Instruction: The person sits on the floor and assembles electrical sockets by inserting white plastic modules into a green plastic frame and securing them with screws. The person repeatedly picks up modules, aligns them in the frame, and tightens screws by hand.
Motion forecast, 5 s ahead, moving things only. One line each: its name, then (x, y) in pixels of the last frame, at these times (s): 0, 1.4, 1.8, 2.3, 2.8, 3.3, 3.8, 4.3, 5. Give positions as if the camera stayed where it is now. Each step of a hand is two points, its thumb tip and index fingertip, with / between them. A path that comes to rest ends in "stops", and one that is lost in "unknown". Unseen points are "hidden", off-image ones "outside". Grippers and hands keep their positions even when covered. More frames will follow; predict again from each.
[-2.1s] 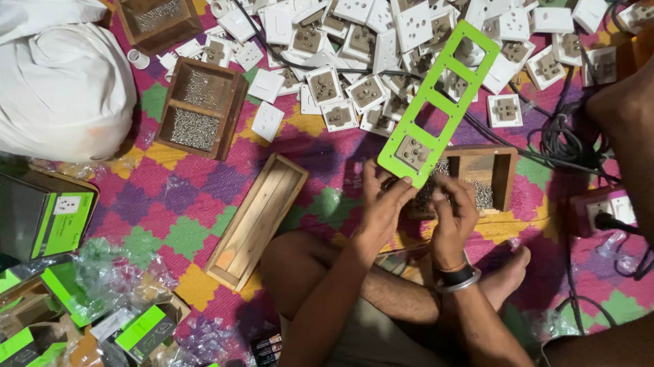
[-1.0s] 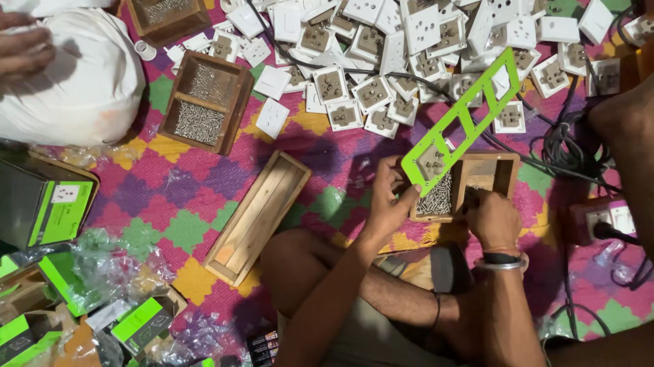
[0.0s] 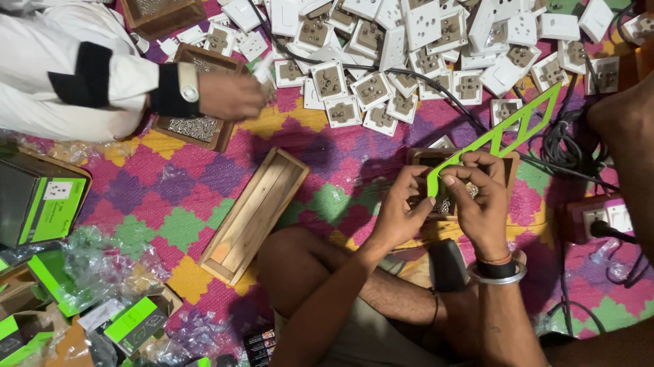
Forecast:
green plastic frame: (495, 139) (498, 141) (506, 144) (505, 142) (496, 144) (503, 146) (493, 150) (503, 146) (412, 94)
white socket module: (447, 166) (451, 168) (454, 171) (454, 170) (450, 170) (456, 172) (459, 175) (454, 175) (354, 154)
left hand: (434, 200)/(428, 173) (434, 204)/(432, 175) (436, 206)/(434, 175) (435, 206)/(435, 176) (433, 205)/(434, 173) (435, 207)/(439, 180) (438, 210)/(439, 182) (426, 198)/(433, 178) (381, 171)/(340, 123)
right hand: (446, 180)/(447, 171) (454, 177)/(468, 176) (456, 178)/(476, 179) (453, 182)/(477, 182) (445, 188)/(457, 182) (453, 182)/(469, 176) (470, 181)/(478, 177) (526, 177)/(502, 169) (456, 147)/(425, 153)

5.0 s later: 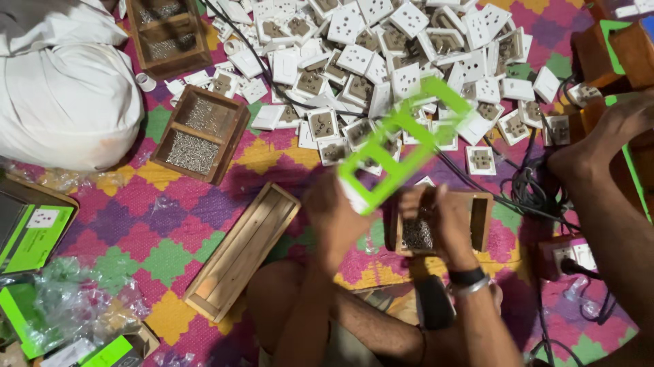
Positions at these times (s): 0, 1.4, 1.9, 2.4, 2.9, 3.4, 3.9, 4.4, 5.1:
green plastic frame: (405, 143) (308, 102) (334, 106) (319, 107) (326, 106) (329, 106) (379, 135) (393, 149) (283, 100)
white socket module: (353, 194) (308, 176) (312, 176) (309, 178) (312, 178) (311, 176) (337, 188) (351, 189) (269, 169)
white switch module: (372, 160) (372, 160) (372, 160) (372, 160) (372, 160) (366, 158) (415, 163) (381, 168) (278, 142)
left hand: (377, 210)/(341, 165) (337, 173)/(305, 150) (338, 176)/(296, 148) (336, 177)/(299, 154) (340, 174)/(300, 149) (335, 175)/(291, 151) (356, 199)/(314, 156) (357, 200)/(334, 153) (292, 164)/(235, 146)
right hand: (444, 189)/(416, 195) (420, 134)/(421, 122) (419, 148)/(422, 136) (365, 145)/(372, 123) (428, 144)/(431, 123) (362, 176)/(365, 150) (420, 177)/(422, 155) (383, 181)/(394, 169) (356, 172)/(361, 162)

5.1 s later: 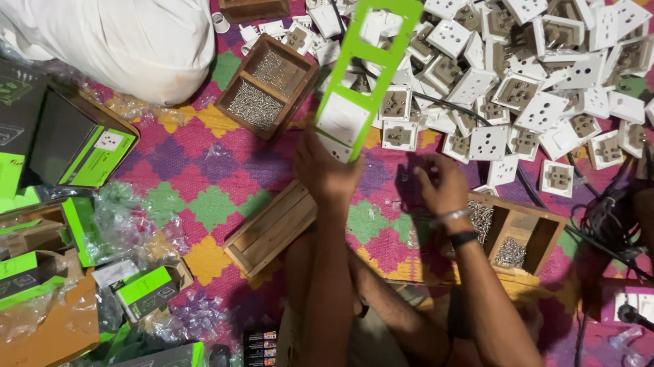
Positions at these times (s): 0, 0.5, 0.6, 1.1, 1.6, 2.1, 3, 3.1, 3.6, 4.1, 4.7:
green plastic frame: (368, 76) (408, 87) (424, 96) (439, 113) (434, 114) (500, 187) (498, 175) (499, 180) (499, 190) (501, 191) (493, 185)
white socket module: (334, 149) (359, 153) (371, 156) (382, 164) (380, 164) (426, 196) (424, 197) (426, 203) hidden hidden hidden
white switch module: (342, 118) (374, 123) (388, 128) (403, 143) (399, 143) (462, 197) (462, 196) (463, 202) (463, 221) (465, 211) (460, 208)
white switch module: (399, 136) (417, 160) (412, 173) (417, 180) (453, 210) (511, 217) (513, 185) (524, 199) (515, 216) (523, 203) (508, 198)
left hand: (358, 148)/(307, 117) (379, 152)/(338, 118) (392, 154)/(351, 121) (397, 167)/(365, 126) (395, 162)/(362, 126) (427, 216)/(434, 158) (437, 218)/(424, 160) (439, 221)/(424, 163) (463, 232)/(453, 175) (443, 240)/(432, 174) (442, 231)/(431, 173)
right hand: (419, 168)/(426, 159) (421, 184)/(428, 176) (410, 201)/(415, 188) (402, 192)/(424, 164) (459, 218)/(461, 197) (505, 188)/(492, 170) (507, 191)/(504, 194) (523, 192)/(508, 192) (522, 208)/(505, 204) (530, 213)/(509, 214) (485, 243)/(487, 239)

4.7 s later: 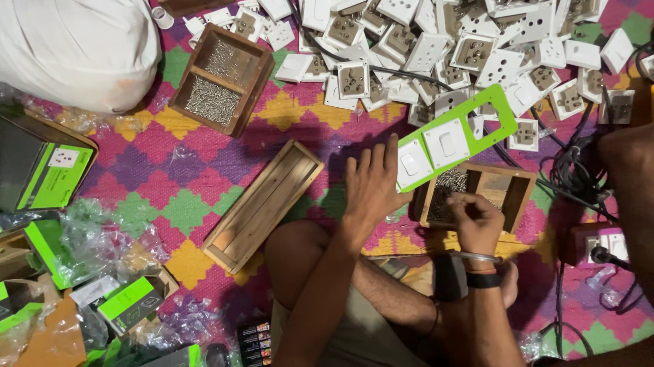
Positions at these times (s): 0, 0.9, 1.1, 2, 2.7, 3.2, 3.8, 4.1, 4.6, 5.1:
green plastic frame: (452, 139) (464, 147) (467, 145) (461, 137) (455, 141) (455, 143) (460, 139) (461, 148) (463, 144) (457, 141)
white switch module: (412, 163) (423, 172) stops
white switch module: (447, 144) (460, 152) (461, 151) (454, 143) (451, 146) (453, 148) (455, 144) (457, 152) (458, 149) (450, 146)
left hand: (409, 191)/(390, 134) (415, 201)/(403, 142) (421, 201)/(402, 142) (427, 190)/(395, 137) (407, 202)/(394, 139) (413, 199)/(397, 141) (417, 193)/(397, 140) (411, 193)/(399, 141) (408, 192)/(400, 143) (412, 200)/(395, 146)
right hand: (452, 198)/(454, 194) (446, 181)/(452, 186) (444, 182)/(447, 189) (438, 198)/(439, 194) (428, 200)/(431, 198) (422, 198)/(421, 192) (423, 194)/(427, 191) (422, 194)/(426, 191) (420, 195)/(438, 195) (420, 194)/(422, 200)

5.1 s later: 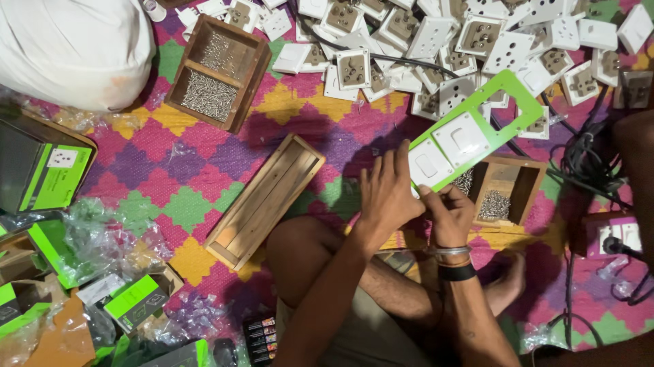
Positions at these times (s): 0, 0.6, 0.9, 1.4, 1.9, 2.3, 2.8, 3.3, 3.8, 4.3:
left hand: (420, 196)/(402, 141) (418, 193)/(404, 152) (414, 193)/(403, 150) (417, 194)/(401, 149) (420, 188)/(400, 148) (415, 199)/(400, 148) (416, 193)/(401, 148) (415, 192)/(405, 149) (431, 211)/(451, 157) (421, 212)/(455, 163)
right hand: (428, 190)/(430, 195) (430, 192)/(430, 197) (428, 192)/(426, 194) (429, 192)/(429, 196) (427, 193)/(438, 187) (440, 190)/(444, 186) (431, 199)/(432, 190) (428, 194)/(441, 194) (470, 174)/(465, 177) (488, 188)/(489, 185)

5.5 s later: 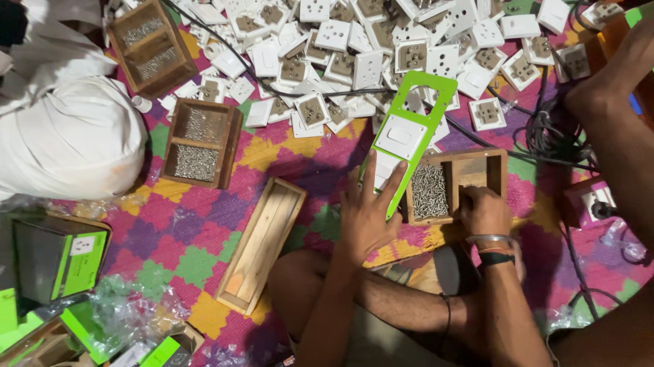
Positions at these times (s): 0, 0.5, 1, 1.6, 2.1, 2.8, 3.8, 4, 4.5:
green plastic frame: (406, 138) (452, 123) (485, 115) (469, 124) (490, 124) (501, 142) (493, 134) (500, 129) (506, 124)
white switch module: (384, 171) (418, 169) (480, 188) (460, 196) (454, 200) (465, 210) (458, 194) (462, 192) (470, 184)
white switch module: (401, 137) (441, 124) (509, 122) (487, 127) (479, 132) (491, 147) (485, 135) (490, 133) (497, 123)
left hand: (396, 217)/(403, 164) (412, 227)/(428, 162) (494, 269)/(466, 161) (479, 268)/(448, 169) (461, 273)/(452, 174) (461, 282)/(466, 186) (466, 267)/(452, 175) (472, 261)/(458, 170) (473, 262)/(472, 163)
right hand: (463, 198)/(466, 192) (441, 169)/(437, 159) (443, 181)/(443, 175) (438, 183)/(436, 174) (449, 171)/(443, 180) (464, 175)/(453, 178) (463, 172)/(462, 181) (464, 172)/(461, 165) (423, 216)/(425, 209)

